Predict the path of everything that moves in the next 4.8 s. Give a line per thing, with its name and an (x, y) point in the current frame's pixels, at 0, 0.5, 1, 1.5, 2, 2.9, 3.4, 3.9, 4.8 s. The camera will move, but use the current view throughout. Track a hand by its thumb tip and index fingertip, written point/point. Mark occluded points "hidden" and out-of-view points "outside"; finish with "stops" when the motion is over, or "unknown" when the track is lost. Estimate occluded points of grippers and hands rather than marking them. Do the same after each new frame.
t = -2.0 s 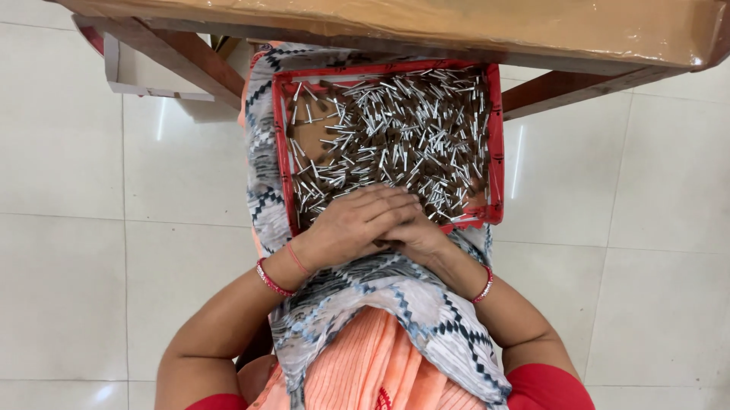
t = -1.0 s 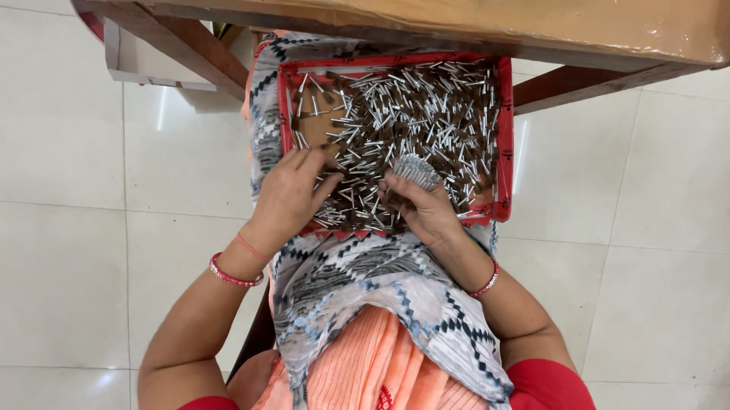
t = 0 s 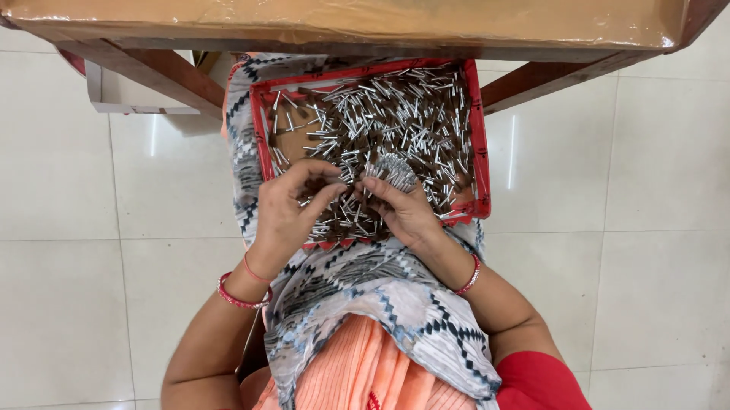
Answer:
bundle of small silver-and-brown brush tips: (390, 177) (381, 183) (379, 182) (374, 183) (378, 188) (385, 173) (390, 167) (376, 171) (380, 168)
left hand: (339, 186)/(334, 172) (345, 174)/(343, 156) (360, 208)/(363, 193) (348, 177)/(355, 153) (373, 223)/(384, 165) (282, 146)/(279, 135) (319, 165)/(310, 151) (348, 186)/(345, 171) (345, 179)/(362, 146)
right hand: (371, 182)/(371, 172) (361, 197)/(360, 180) (365, 189)/(364, 179) (354, 203)/(357, 176) (360, 201)/(357, 179) (368, 181)/(367, 167) (372, 172)/(371, 163) (359, 179)/(363, 164) (360, 178)/(363, 163)

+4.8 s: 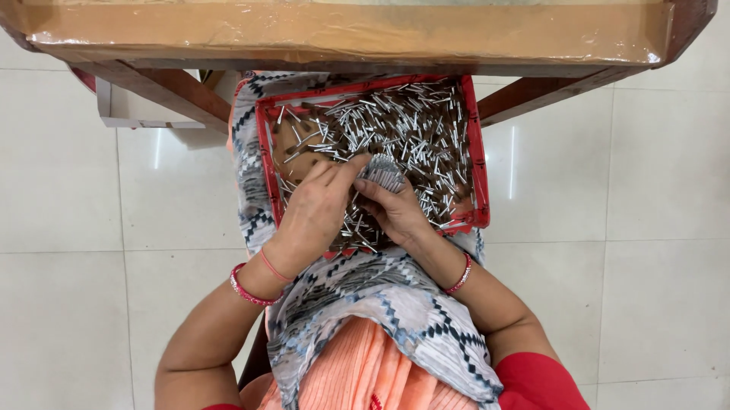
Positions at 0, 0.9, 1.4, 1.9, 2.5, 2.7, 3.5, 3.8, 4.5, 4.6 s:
bundle of small silver-and-brown brush tips: (382, 177) (377, 207) (393, 185) (384, 176) (394, 168) (394, 170) (399, 215) (409, 197) (403, 177) (407, 173)
left hand: (348, 187)/(365, 155) (369, 241)/(386, 183) (320, 156)/(319, 136) (353, 179)/(353, 163) (364, 177)/(362, 155) (368, 188)/(373, 160) (383, 250)/(408, 202) (369, 176)/(360, 152) (379, 194)/(377, 169) (386, 200)/(383, 167)
right hand: (363, 186)/(366, 171) (353, 216)/(349, 191) (374, 198)/(374, 186) (370, 187)/(371, 172) (379, 175)/(383, 162) (378, 177)/(378, 166) (372, 226)/(370, 202) (393, 213)/(389, 198) (387, 184)/(388, 171) (394, 179)/(391, 171)

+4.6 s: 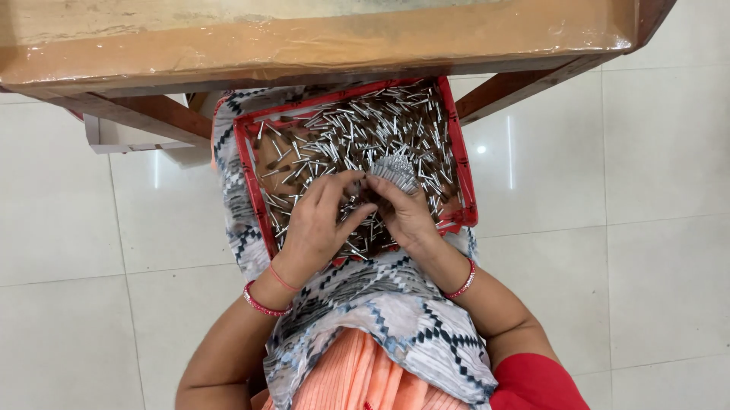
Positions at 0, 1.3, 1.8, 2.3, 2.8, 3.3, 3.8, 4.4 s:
bundle of small silver-and-brown brush tips: (392, 175) (403, 181) (397, 175) (381, 185) (384, 179) (383, 177) (385, 210) (387, 180)
left hand: (367, 204)/(360, 173) (321, 149)/(322, 136) (312, 168)/(315, 156) (330, 179)/(334, 162) (330, 202)/(340, 186) (355, 194)/(340, 168) (371, 246)/(389, 194) (308, 166)/(300, 156)
right hand: (379, 182)/(376, 174) (387, 189)/(388, 178) (380, 185)/(384, 173) (374, 188)/(371, 182) (369, 189)/(368, 176) (370, 192)/(366, 180) (362, 223)/(357, 197) (369, 190)/(370, 179)

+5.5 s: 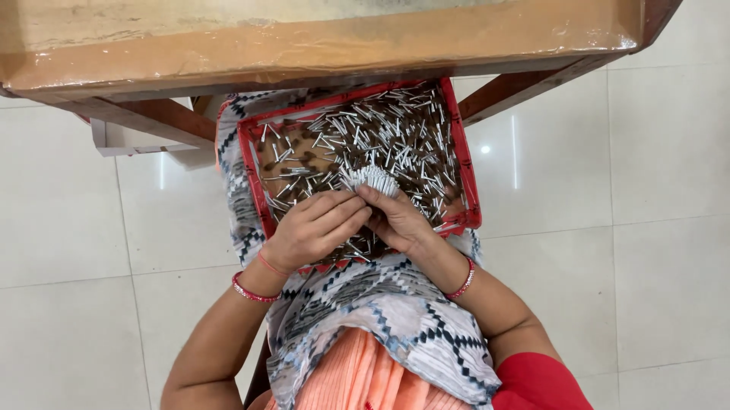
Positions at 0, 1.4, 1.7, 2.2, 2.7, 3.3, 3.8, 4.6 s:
bundle of small silver-and-brown brush tips: (372, 184) (383, 211) (381, 190) (376, 183) (365, 180) (384, 174) (373, 184) (370, 190)
left hand: (352, 223)/(366, 206) (372, 241)/(387, 196) (283, 152)/(281, 144) (287, 140)/(278, 127) (341, 211)/(356, 196) (352, 190)/(347, 174) (356, 217)/(365, 164) (299, 140)/(289, 129)
right hand: (368, 187)/(364, 183) (359, 223)/(355, 194) (362, 210)/(360, 188) (359, 195)/(357, 181) (362, 180)/(356, 177) (364, 184)/(365, 169) (357, 199)/(356, 175) (356, 207)/(354, 187)

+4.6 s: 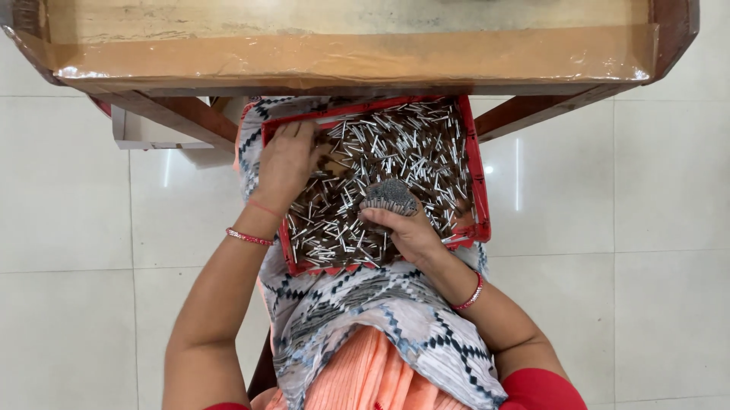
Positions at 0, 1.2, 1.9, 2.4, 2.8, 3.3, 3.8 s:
bundle of small silver-and-brown brush tips: (388, 198) (388, 194) (406, 186) (411, 183) (407, 184) (408, 184) (402, 185)
left hand: (324, 145)/(315, 133) (360, 215)/(371, 199) (378, 230)/(401, 211) (376, 195)/(374, 179) (381, 201)/(383, 183) (375, 204)/(372, 190) (369, 200)/(380, 181)
right hand: (373, 214)/(372, 194) (378, 196)/(374, 190) (393, 187)/(387, 185) (393, 191)/(392, 179) (391, 192)/(391, 179) (392, 188)/(394, 177) (383, 195)/(389, 176)

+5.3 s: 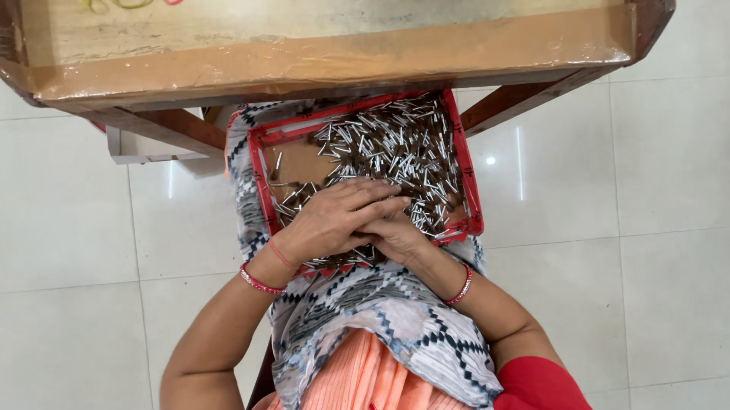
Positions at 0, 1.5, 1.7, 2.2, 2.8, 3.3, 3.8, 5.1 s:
bundle of small silver-and-brown brush tips: (382, 207) (364, 185) (371, 180) (370, 182) (374, 181) (379, 179) (396, 173) (378, 186)
left hand: (374, 238)/(404, 199) (338, 217)/(345, 198) (297, 187)/(298, 176) (320, 203)/(326, 191) (343, 202)/(338, 187) (343, 187)/(348, 173) (324, 190)/(327, 178) (373, 219)/(378, 160)
right hand: (359, 220)/(353, 195) (359, 194)/(354, 191) (357, 192)/(354, 186) (358, 194)/(355, 186) (355, 191)/(358, 178) (362, 194)/(361, 178) (379, 184)/(379, 173) (363, 201)/(360, 177)

